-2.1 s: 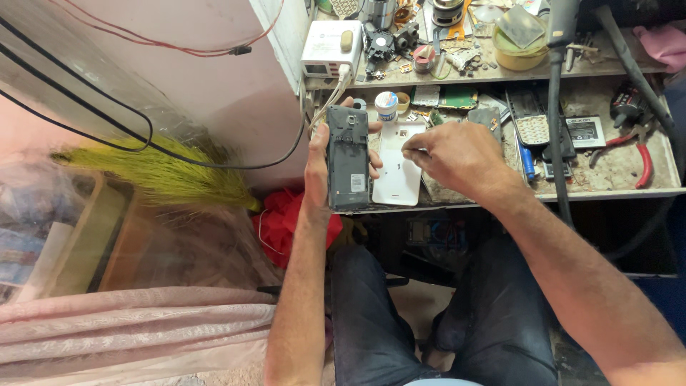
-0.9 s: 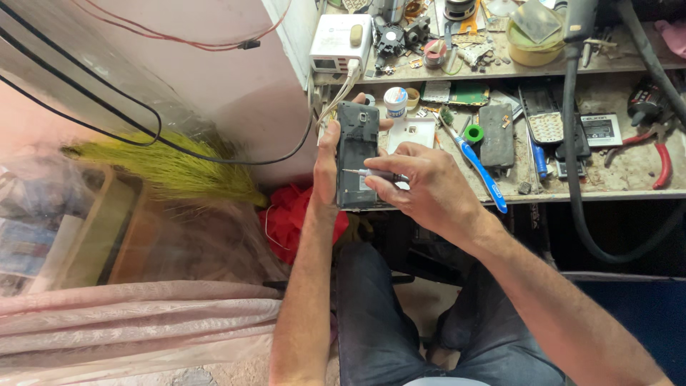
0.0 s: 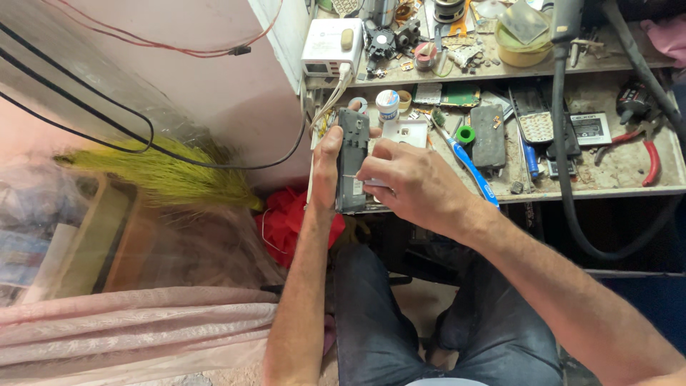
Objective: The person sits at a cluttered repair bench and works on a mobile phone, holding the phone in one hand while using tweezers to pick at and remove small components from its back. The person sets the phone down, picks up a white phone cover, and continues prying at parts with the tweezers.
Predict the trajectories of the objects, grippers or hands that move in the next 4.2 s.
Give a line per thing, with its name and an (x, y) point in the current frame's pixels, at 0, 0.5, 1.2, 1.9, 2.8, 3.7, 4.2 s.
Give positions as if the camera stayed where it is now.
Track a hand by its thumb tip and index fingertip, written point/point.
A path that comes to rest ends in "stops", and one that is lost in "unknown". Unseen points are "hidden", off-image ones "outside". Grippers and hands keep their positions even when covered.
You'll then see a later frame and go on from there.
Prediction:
small precision screwdriver: (371, 181) (357, 179) (354, 178) (358, 176) (370, 177) (368, 176) (376, 173)
right hand: (364, 193)/(367, 179) (358, 190)/(373, 180) (353, 183)/(378, 182) (354, 186)/(383, 183) (356, 188)/(370, 166) (362, 180)/(365, 160) (368, 187)/(374, 165)

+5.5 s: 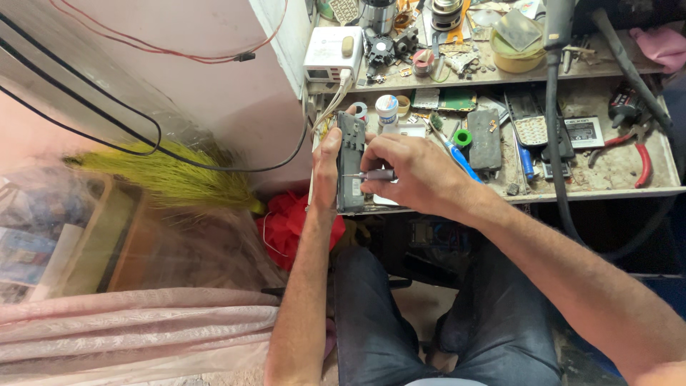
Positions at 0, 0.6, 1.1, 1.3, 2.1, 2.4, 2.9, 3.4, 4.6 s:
small precision screwdriver: (374, 175) (377, 171) (411, 158) (419, 157) (428, 143) (416, 152) (408, 170) (399, 170) (398, 170)
left hand: (333, 130)/(354, 109) (334, 131)/(353, 109) (330, 128)/(350, 107) (329, 128)/(349, 106) (316, 137)/(344, 109) stops
right hand: (365, 189)/(372, 167) (364, 181)/(366, 170) (402, 166)/(401, 156) (411, 165)/(405, 156) (423, 153)/(408, 126) (411, 163)/(406, 143) (396, 175)/(393, 160) (391, 179)/(388, 163) (388, 177)/(389, 164)

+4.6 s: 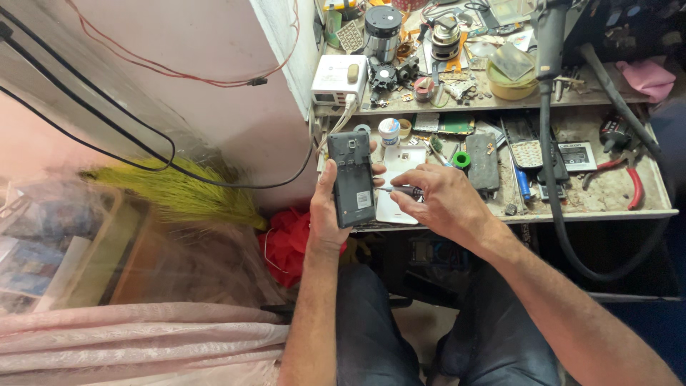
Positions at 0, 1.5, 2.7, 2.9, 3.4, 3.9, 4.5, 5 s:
left hand: (326, 160)/(361, 141) (339, 163)/(370, 146) stops
right hand: (393, 197)/(394, 184) (392, 202)/(394, 182) (396, 198)/(401, 186) (405, 203)/(405, 187) (399, 202)/(404, 186) stops

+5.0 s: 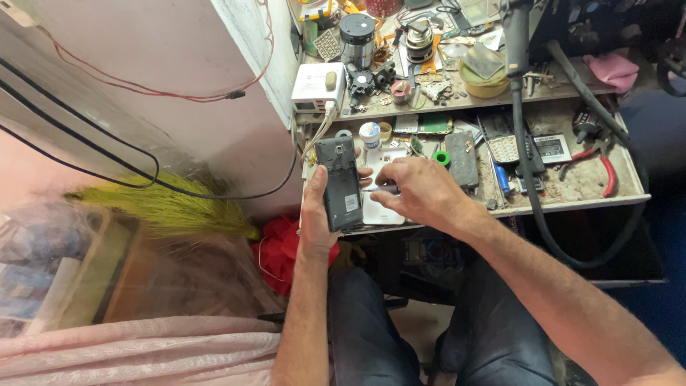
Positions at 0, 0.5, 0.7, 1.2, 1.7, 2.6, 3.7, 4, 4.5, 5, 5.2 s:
dark gray phone without back cover: (340, 182) (339, 182) (339, 182) (340, 182) (340, 183) (340, 183) (336, 180) (333, 180) stops
small precision screwdriver: (384, 189) (383, 188) (383, 187) (385, 187) (385, 188) (382, 186) (398, 181) (398, 176) (433, 171) (368, 223) (359, 223)
left hand: (318, 167)/(348, 149) (318, 166)/(348, 148) (317, 165)/(347, 147) (319, 166)/(348, 148) (319, 166)/(349, 149) (322, 166)/(350, 149) (310, 164)/(341, 144) (310, 163)/(339, 144) (306, 161)/(337, 141) (296, 158)/(333, 138) (297, 162)/(334, 141)
right hand: (376, 198)/(383, 186) (373, 195)/(380, 184) (372, 196)/(380, 183) (373, 194)/(381, 183) (373, 196)/(381, 184) (374, 195)/(382, 181) (390, 187)/(391, 182) (391, 179)/(392, 175) (428, 186)/(421, 158) (361, 232)/(357, 215) (352, 231)/(348, 215)

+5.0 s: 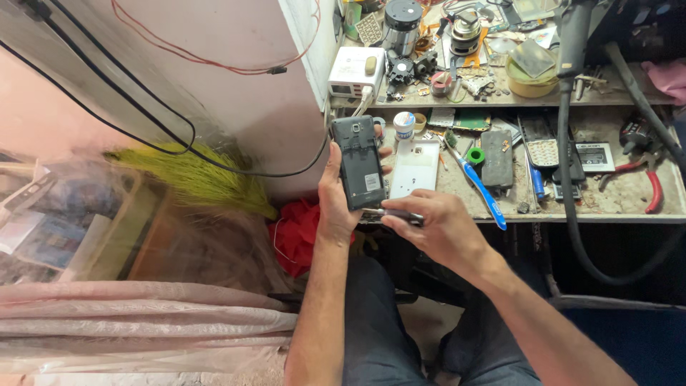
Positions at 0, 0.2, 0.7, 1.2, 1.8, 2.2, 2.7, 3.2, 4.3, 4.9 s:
dark gray phone without back cover: (359, 162) (361, 164) (361, 166) (376, 159) (406, 122) (407, 127) (403, 127) (403, 127) (392, 126) (352, 158)
small precision screwdriver: (396, 214) (385, 213) (381, 215) (395, 216) (432, 176) (426, 178) (424, 178) (423, 174) (424, 175) (434, 177)
left hand: (329, 143)/(368, 126) (331, 146)/(369, 130) (336, 146)/(370, 131) (359, 138)/(385, 126) (396, 101)/(416, 100) (398, 106)/(416, 99) (394, 106)/(414, 95) (393, 104)/(411, 90) (380, 104)/(400, 92) (330, 145)/(355, 122)
right hand: (387, 223)/(385, 206) (377, 221)/(375, 204) (377, 225)/(371, 210) (386, 224)/(402, 217) (415, 179)/(415, 168) (418, 187)/(416, 163) (415, 184)/(415, 163) (412, 183)/(415, 162) (408, 188)/(411, 173) (425, 182)/(427, 176)

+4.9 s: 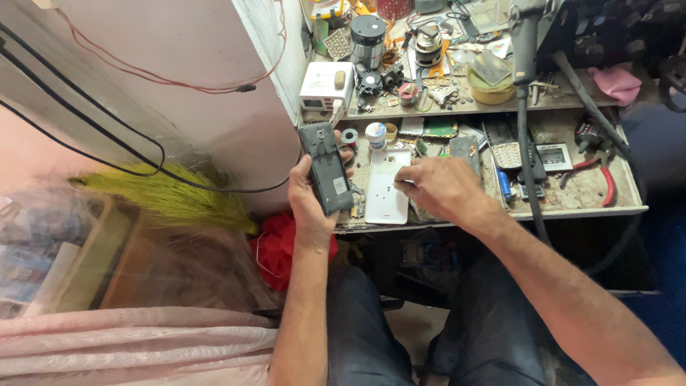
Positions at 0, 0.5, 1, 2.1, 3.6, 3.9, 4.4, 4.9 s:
dark gray phone without back cover: (326, 168) (323, 170) (322, 171) (325, 172) (359, 144) (359, 146) (350, 147) (324, 166)
small precision screwdriver: (407, 182) (405, 179) (381, 205) (370, 206) (401, 184) stops
left hand: (303, 157)/(327, 134) (296, 159)/(324, 137) (295, 159)/(322, 136) (301, 162)/(327, 140) (344, 131)/(362, 105) (343, 133)/(362, 108) (332, 133)/(353, 109) (301, 157)/(327, 132)
right hand: (399, 188)/(400, 182) (396, 186)/(391, 163) (371, 212)/(368, 201) (361, 211)/(363, 203) (393, 190)/(395, 175) (390, 191)/(394, 178) (400, 193)/(399, 182) (397, 194)/(397, 188)

